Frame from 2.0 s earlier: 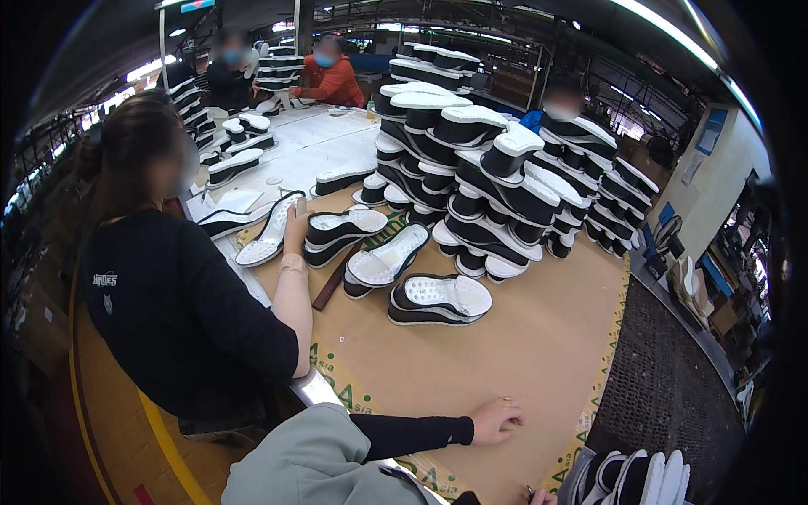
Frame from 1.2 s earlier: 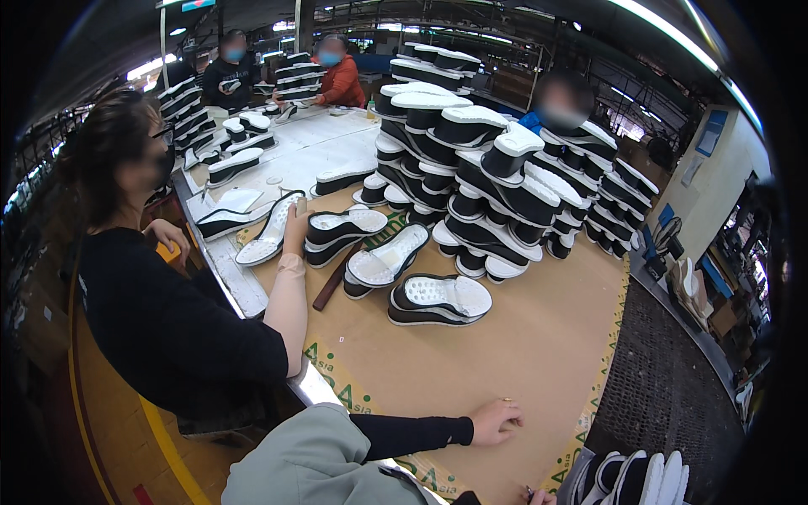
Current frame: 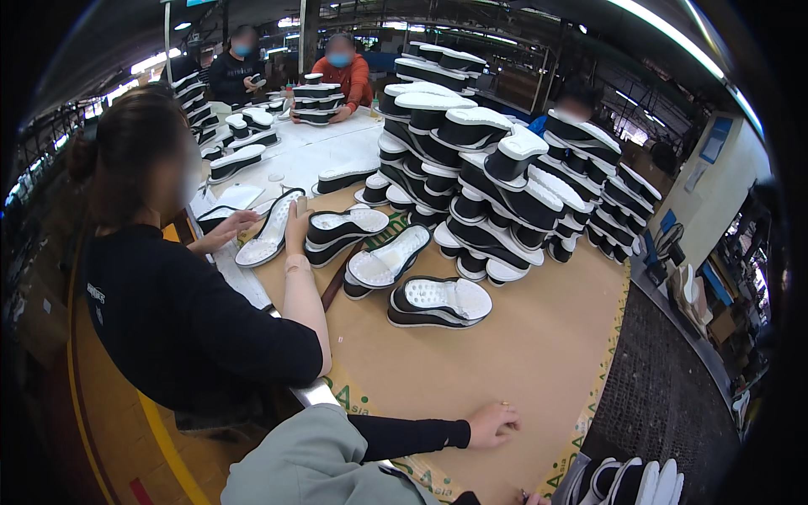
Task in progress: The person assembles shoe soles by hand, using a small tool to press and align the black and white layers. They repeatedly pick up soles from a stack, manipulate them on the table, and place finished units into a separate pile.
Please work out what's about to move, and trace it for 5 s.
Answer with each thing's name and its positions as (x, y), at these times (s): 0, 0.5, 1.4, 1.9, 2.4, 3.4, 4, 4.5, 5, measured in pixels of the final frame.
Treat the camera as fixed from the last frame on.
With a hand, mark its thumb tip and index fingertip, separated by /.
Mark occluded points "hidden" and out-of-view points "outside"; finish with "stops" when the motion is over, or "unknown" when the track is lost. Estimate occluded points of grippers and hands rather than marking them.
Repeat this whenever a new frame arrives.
clear ballpoint pen: (524, 494) (524, 494) (523, 494) (525, 492) (524, 493) outside outside outside outside
black and white wedge sole: (641, 485) (641, 485) (641, 485) (641, 485) (641, 485) outside outside (521, 380) (481, 399)
left hand: (508, 437)/(513, 427) (508, 437)/(513, 428) (508, 436)/(514, 427) (508, 435)/(515, 426) (508, 435)/(515, 425) (616, 501)/(652, 490) outside (531, 326)/(540, 334) (479, 361)/(484, 336)
right hand: (535, 493)/(527, 496) (536, 494)/(527, 497) (536, 492)/(528, 494) (536, 491)/(527, 495) (532, 490)/(526, 493) (514, 476)/(508, 479) (516, 476)/(509, 480) (511, 484)/(499, 490) (520, 492)/(510, 498)

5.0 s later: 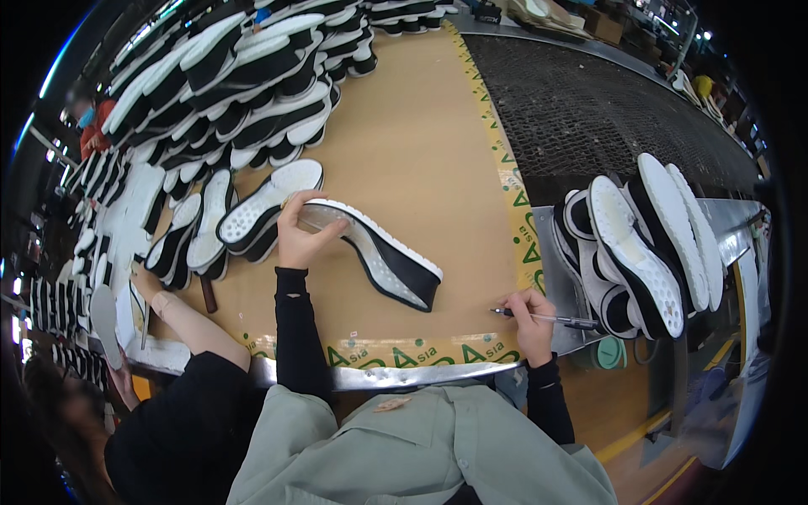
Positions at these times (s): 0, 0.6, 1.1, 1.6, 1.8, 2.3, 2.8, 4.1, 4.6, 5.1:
clear ballpoint pen: (545, 318) (555, 315) (513, 311) (514, 321) (508, 319) (503, 325) (502, 320) (517, 336) (525, 333) (608, 344)
black and white wedge sole: (372, 252) (382, 286) (380, 284) (380, 282) (380, 281) (381, 278) (385, 279) (389, 291) (396, 309) (479, 314)
left hand: (343, 222)/(326, 199) (383, 215)/(367, 230) (400, 225)/(391, 235) (406, 229)/(398, 238) (407, 229)/(399, 238) (406, 230)/(398, 240) (405, 231)/(398, 238) (407, 315)/(393, 266) (430, 357)/(443, 314) (474, 355)/(475, 272)
right hand: (510, 296)/(508, 307) (529, 287)/(519, 300) (469, 287)/(467, 302) (464, 291)/(468, 307) (458, 292)/(462, 304) (450, 294)/(460, 304) (445, 287)/(454, 299) (482, 299)/(475, 312) (489, 300)/(480, 306) (533, 303)/(530, 297)

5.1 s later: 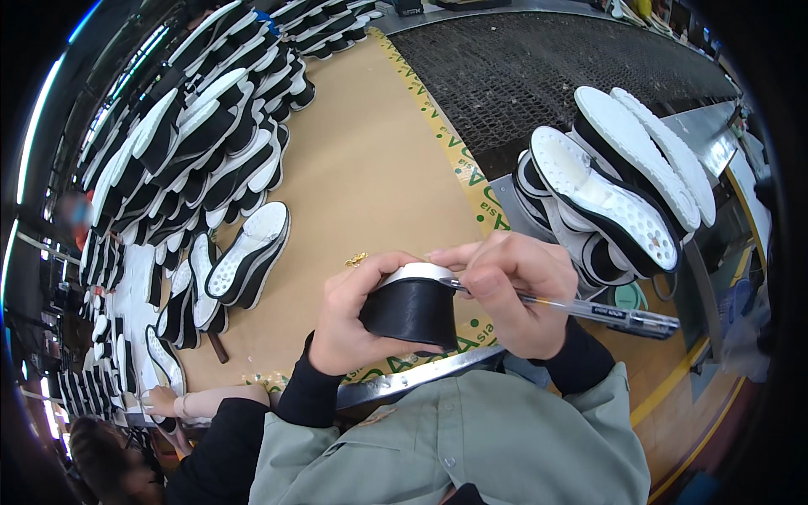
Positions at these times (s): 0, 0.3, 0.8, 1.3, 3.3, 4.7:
clear ballpoint pen: (566, 306) (570, 325) (566, 305) (552, 275) (478, 281) (481, 291)
black and white wedge sole: (407, 309) (408, 310) (401, 308) (391, 280) (397, 271) (389, 262)
left hand: (441, 347)/(416, 267) (443, 346)/(420, 269) (439, 340)/(409, 266) (421, 319)/(378, 237) (390, 274)/(377, 206) (357, 245)/(366, 196)
right hand: (459, 285)/(464, 278) (454, 281)/(467, 291) (435, 273)/(448, 279) (429, 246)/(442, 257) (401, 228)/(420, 239) (415, 247)/(428, 264)

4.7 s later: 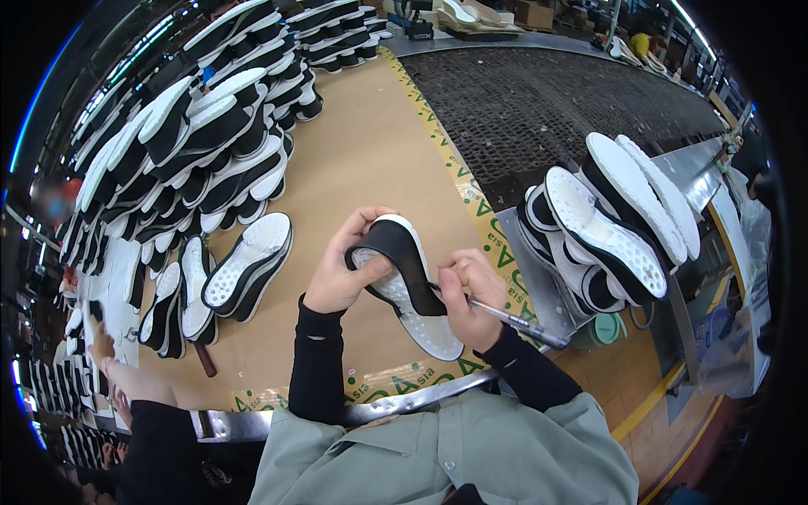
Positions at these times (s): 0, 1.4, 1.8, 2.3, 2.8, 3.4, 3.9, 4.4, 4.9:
clear ballpoint pen: (500, 316) (530, 325) (646, 338) (636, 321) (536, 361) (487, 285) (470, 277) (460, 278) (506, 289)
black and white wedge sole: (404, 284) (399, 281) (397, 207) stops
black and white wedge sole: (605, 235) (605, 235) (602, 232) (595, 233) (442, 287) (423, 306) (425, 308) stops
left hand: (392, 266)/(390, 217) (371, 238)/(375, 207) (337, 211)/(332, 204) (393, 224)/(386, 207) (406, 263)/(403, 225) (397, 286)/(386, 274) (398, 287)/(393, 268) stops
right hand: (439, 271)/(450, 289) (471, 308)/(486, 316) (636, 267)/(632, 262) (616, 284)/(635, 269) (506, 340)/(508, 332) (442, 264)/(432, 274) (412, 265)/(424, 279) (408, 267)/(420, 278) (453, 290)/(468, 300)

